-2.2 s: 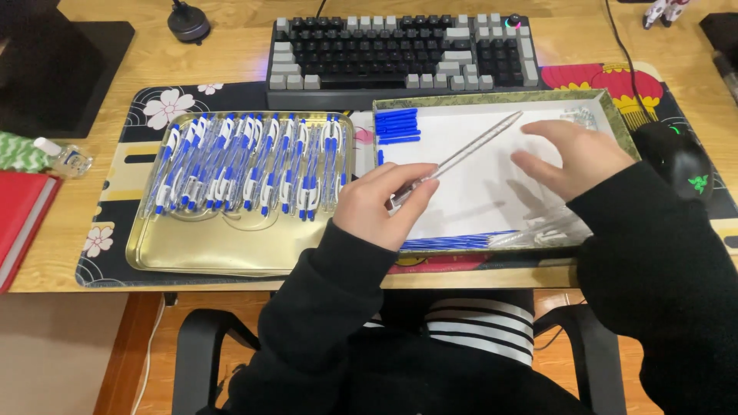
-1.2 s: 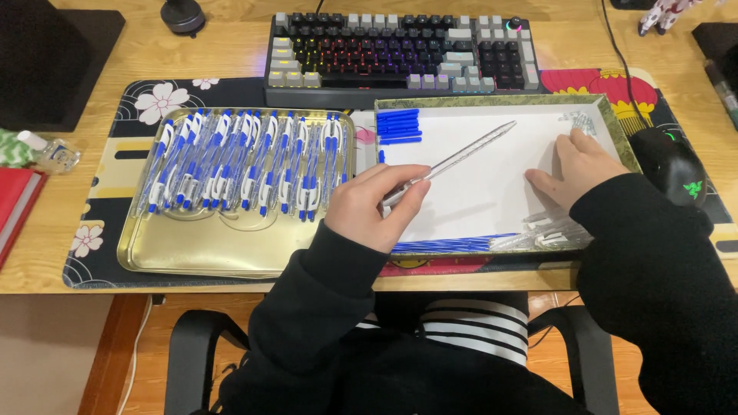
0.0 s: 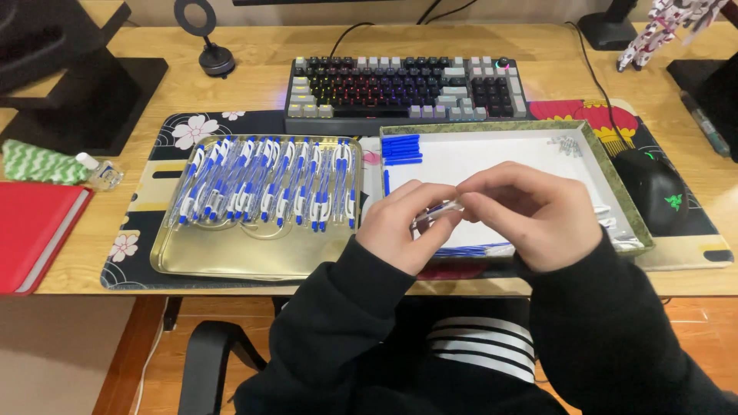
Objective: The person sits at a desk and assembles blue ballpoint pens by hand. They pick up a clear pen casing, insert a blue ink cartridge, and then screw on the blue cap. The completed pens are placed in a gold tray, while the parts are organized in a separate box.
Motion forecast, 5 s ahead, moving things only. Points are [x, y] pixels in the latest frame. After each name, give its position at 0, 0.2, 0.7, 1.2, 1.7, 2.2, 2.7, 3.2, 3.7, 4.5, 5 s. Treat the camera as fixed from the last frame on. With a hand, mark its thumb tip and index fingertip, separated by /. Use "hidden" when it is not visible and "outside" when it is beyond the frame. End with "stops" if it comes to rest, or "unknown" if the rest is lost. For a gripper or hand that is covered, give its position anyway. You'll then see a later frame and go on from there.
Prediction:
clear pen casing with white clip: [431, 216] [421, 223] [407, 238] [407, 241] [373, 228] [373, 228] [376, 226] [388, 232] [366, 219] [332, 219] [332, 218]
blue ink cartridge: hidden hidden hidden hidden hidden [433, 251] [458, 192] [453, 180] [460, 175] hidden hidden
left hand: [457, 212]/[460, 197] [443, 220]/[450, 204] [434, 233]/[440, 212] [434, 239]/[432, 220] [399, 226]/[393, 211] [395, 225]/[392, 210] [398, 214]/[412, 199] [419, 224]/[423, 212] [397, 208]/[397, 203] [364, 197]/[358, 189] [358, 197]/[357, 191]
right hand: [464, 201]/[461, 193] [462, 209]/[457, 200] [457, 215]/[454, 210] [443, 224]/[447, 222] [424, 243]/[427, 238] [429, 247]/[430, 244] [456, 188]/[454, 114] [468, 158]/[482, 136] [481, 162]/[490, 136] [397, 205]/[400, 158] [390, 210]/[399, 172]

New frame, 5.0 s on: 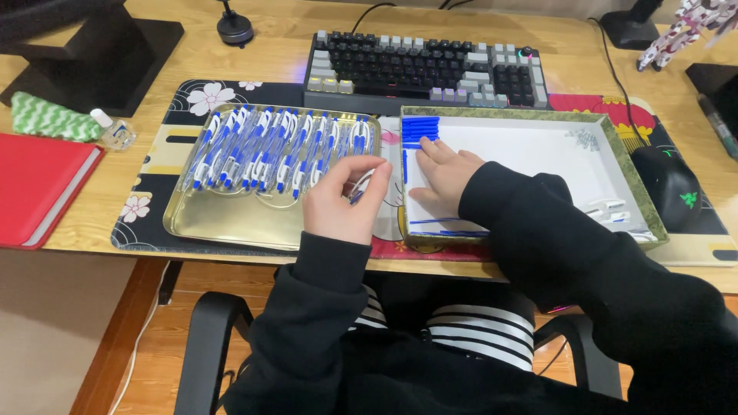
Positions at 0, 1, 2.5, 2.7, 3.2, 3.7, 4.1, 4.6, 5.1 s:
clear pen casing with white clip: [359, 187] [388, 185] [415, 197] [417, 197] [419, 195] [422, 195] [424, 192] [459, 189] [312, 134]
blue pen cap: [417, 145] [453, 159] [474, 155] [473, 152] [477, 154] [482, 160] [466, 170] [388, 129] [324, 96]
left hand: [387, 167]/[386, 161] [420, 169]/[418, 164] [455, 179]/[454, 169] [458, 177]/[455, 168] [458, 177]/[456, 169] [460, 180]/[462, 174] [464, 181]/[459, 168] [500, 192]/[489, 166] [320, 127]/[317, 102]
right hand: [407, 190]/[416, 154] [457, 165]/[438, 148] [475, 154]/[469, 151] [475, 150]/[472, 145] [475, 162]/[486, 142] [484, 157]/[495, 149] [481, 171]/[465, 162] [522, 186]/[497, 160] [555, 178]/[538, 143]

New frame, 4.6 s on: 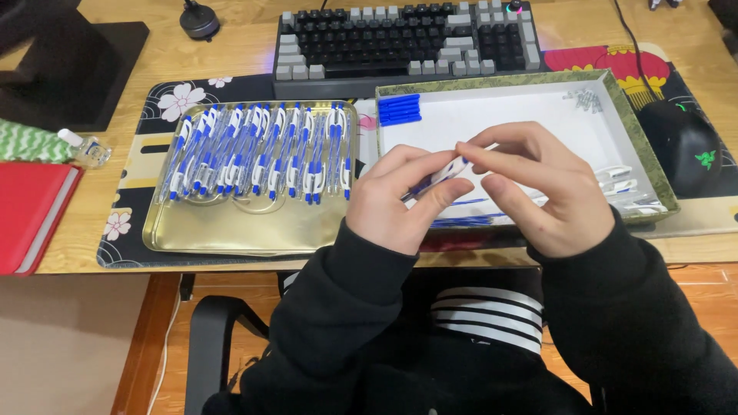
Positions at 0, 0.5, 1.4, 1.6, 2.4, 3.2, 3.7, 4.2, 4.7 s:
clear pen casing with white clip: [424, 184] [270, 136] [294, 159] hidden hidden hidden hidden hidden hidden
blue pen cap: [344, 124] [277, 92] hidden hidden hidden hidden hidden hidden hidden
clear pen casing with white clip: hidden hidden hidden hidden hidden [539, 206] [461, 135] [419, 121] [425, 130]
left hand: [467, 185]/[456, 154] [276, 127]/[272, 100] [307, 155]/[308, 148] [291, 146]/[290, 135] [306, 145]/[296, 144] [321, 139]/[316, 124] [441, 167]/[445, 137] [397, 160]/[386, 152] [398, 158]/[389, 152]
right hand: [489, 177]/[461, 149] [529, 163]/[510, 123] [498, 161]/[477, 145] [496, 161]/[475, 147] [498, 198]/[492, 185] [523, 208]/[510, 203] [500, 107]/[492, 108] [507, 155]/[540, 123] [514, 142]/[543, 117]

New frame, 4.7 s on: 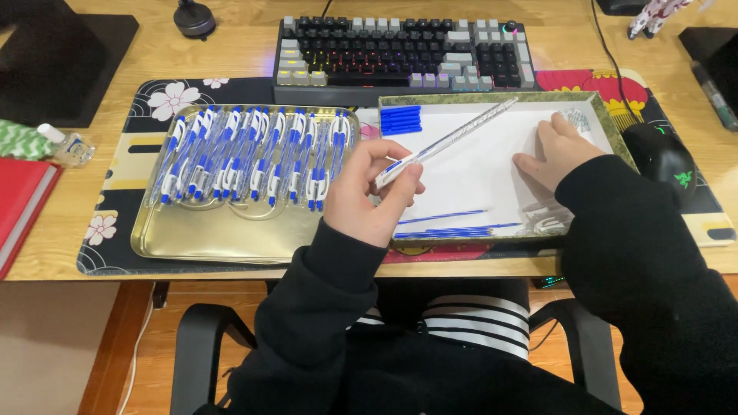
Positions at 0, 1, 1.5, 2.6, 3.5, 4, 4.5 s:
clear pen casing with white clip: [445, 142] [425, 184] [408, 185] [423, 191] [407, 198] [388, 193] [383, 190]
blue ink cartridge: [442, 216] [442, 216] [442, 216] [442, 216] [435, 218] [459, 190] [477, 169]
left hand: [418, 169]/[407, 162] [426, 177]/[416, 164] [426, 186]/[427, 167] [452, 187]/[455, 168] [434, 196]/[435, 178] [421, 189]/[423, 184] [412, 170]/[418, 156]
right hand: [512, 156]/[538, 133] [516, 141]/[517, 131] [525, 155]/[515, 151] [468, 176]/[464, 161] [446, 220]/[448, 218] [476, 200]/[466, 190] [473, 160]/[470, 148]

